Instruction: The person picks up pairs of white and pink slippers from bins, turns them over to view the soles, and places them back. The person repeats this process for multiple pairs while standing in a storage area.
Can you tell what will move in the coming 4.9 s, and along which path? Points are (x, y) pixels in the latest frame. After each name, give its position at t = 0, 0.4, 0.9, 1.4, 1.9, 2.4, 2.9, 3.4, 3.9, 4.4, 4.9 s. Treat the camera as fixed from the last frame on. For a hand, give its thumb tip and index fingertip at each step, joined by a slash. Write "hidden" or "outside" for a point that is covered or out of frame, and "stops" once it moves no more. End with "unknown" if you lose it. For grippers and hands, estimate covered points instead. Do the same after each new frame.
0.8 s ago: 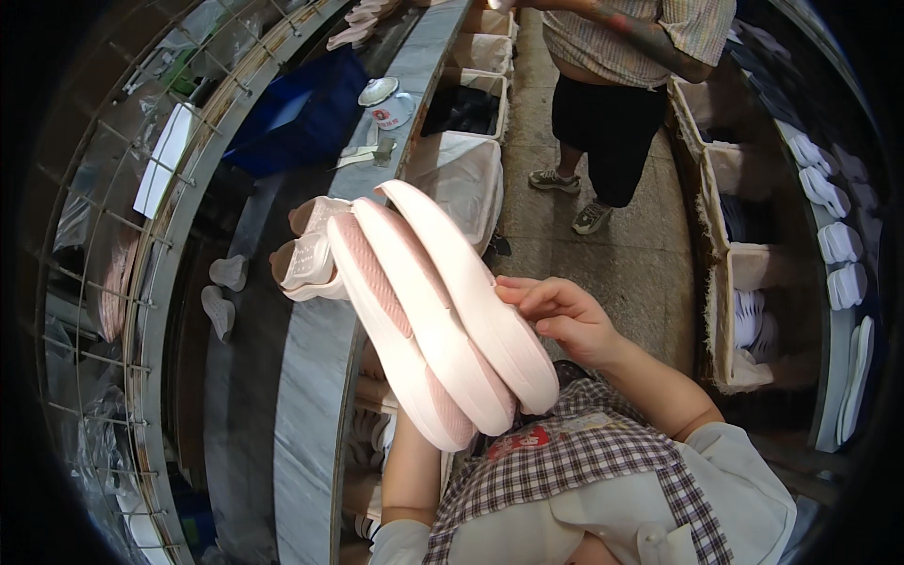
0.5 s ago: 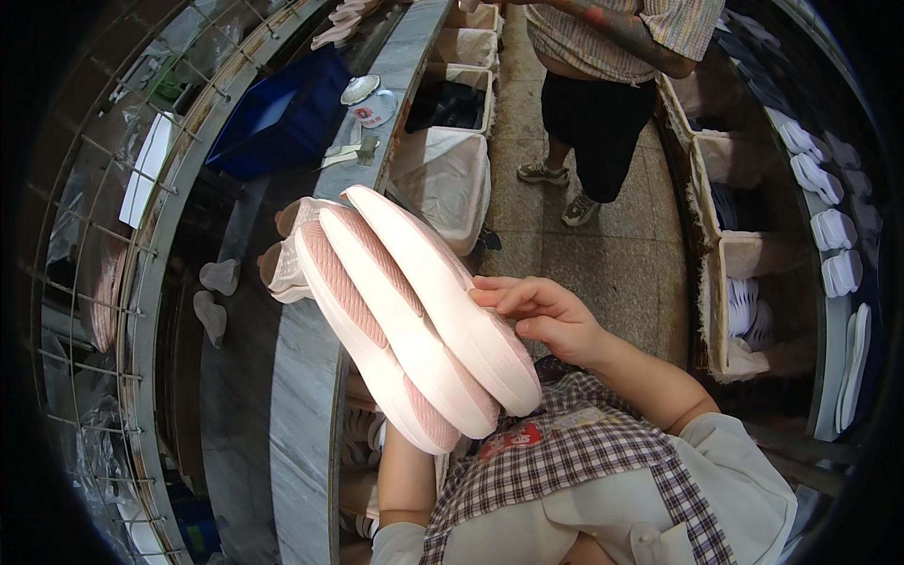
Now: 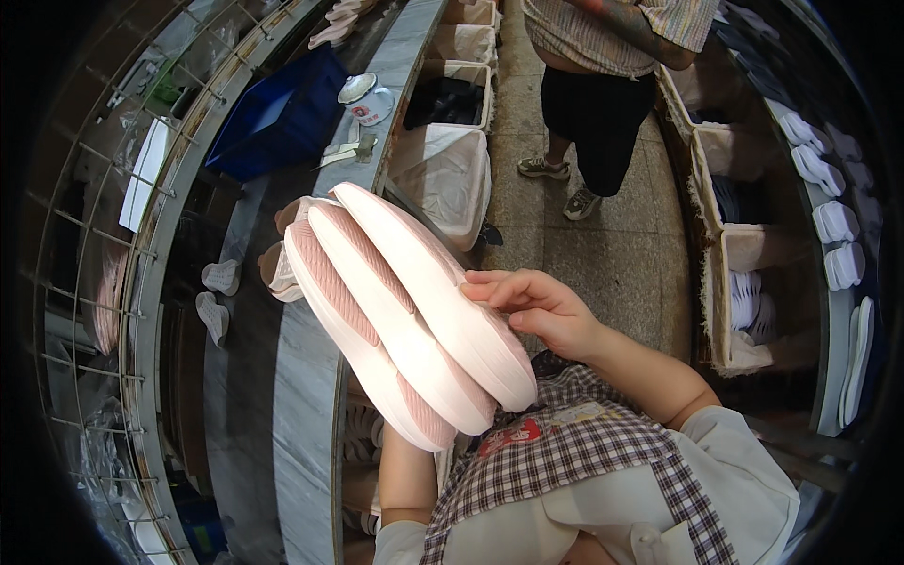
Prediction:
stack of pale pink slipper soles: (388, 328) (389, 325) (394, 326) (415, 334) (411, 340) (397, 348) (380, 362) (383, 366) (373, 369) (403, 386) (292, 340)
pale pink slipper sole: (441, 295) (451, 285) (457, 277) (468, 284) (458, 296) (447, 315) (489, 288) (479, 310) (484, 309) (460, 363) (351, 350)
left hand: (399, 327)/(423, 294) (391, 331)/(418, 296) (389, 340)/(415, 302) (412, 347)/(424, 299) (405, 325)/(422, 292) (381, 338)/(402, 299) (371, 357)/(392, 309) (384, 351)/(415, 325) (382, 349)/(406, 317) (379, 373)/(399, 349) (283, 341)/(300, 326)

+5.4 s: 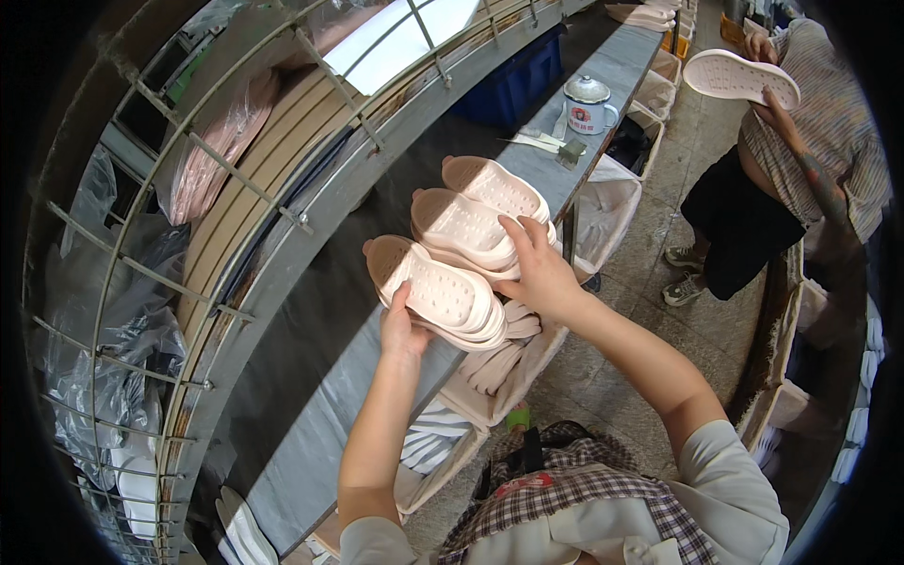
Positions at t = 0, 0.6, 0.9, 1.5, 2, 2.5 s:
stack of pale pink slipper soles: (429, 290) (429, 295) (413, 307) (464, 284) (477, 285) (477, 285)
pale pink slipper sole: (466, 331) (468, 332) (474, 324) (488, 309) (500, 312) (500, 312)
pale pink slipper sole: (463, 223) (456, 186) (427, 281) (419, 254) stops
left hand: (404, 284)/(418, 278) (389, 297)/(411, 293) (368, 299)/(402, 293) (386, 274)/(418, 269) (413, 356)/(409, 343) (468, 400)/(473, 386)
right hand: (499, 286)/(506, 221) (492, 243)/(511, 201) (446, 323)/(435, 287) (545, 350)/(545, 337) (579, 285)/(581, 273) (586, 193)/(593, 193)

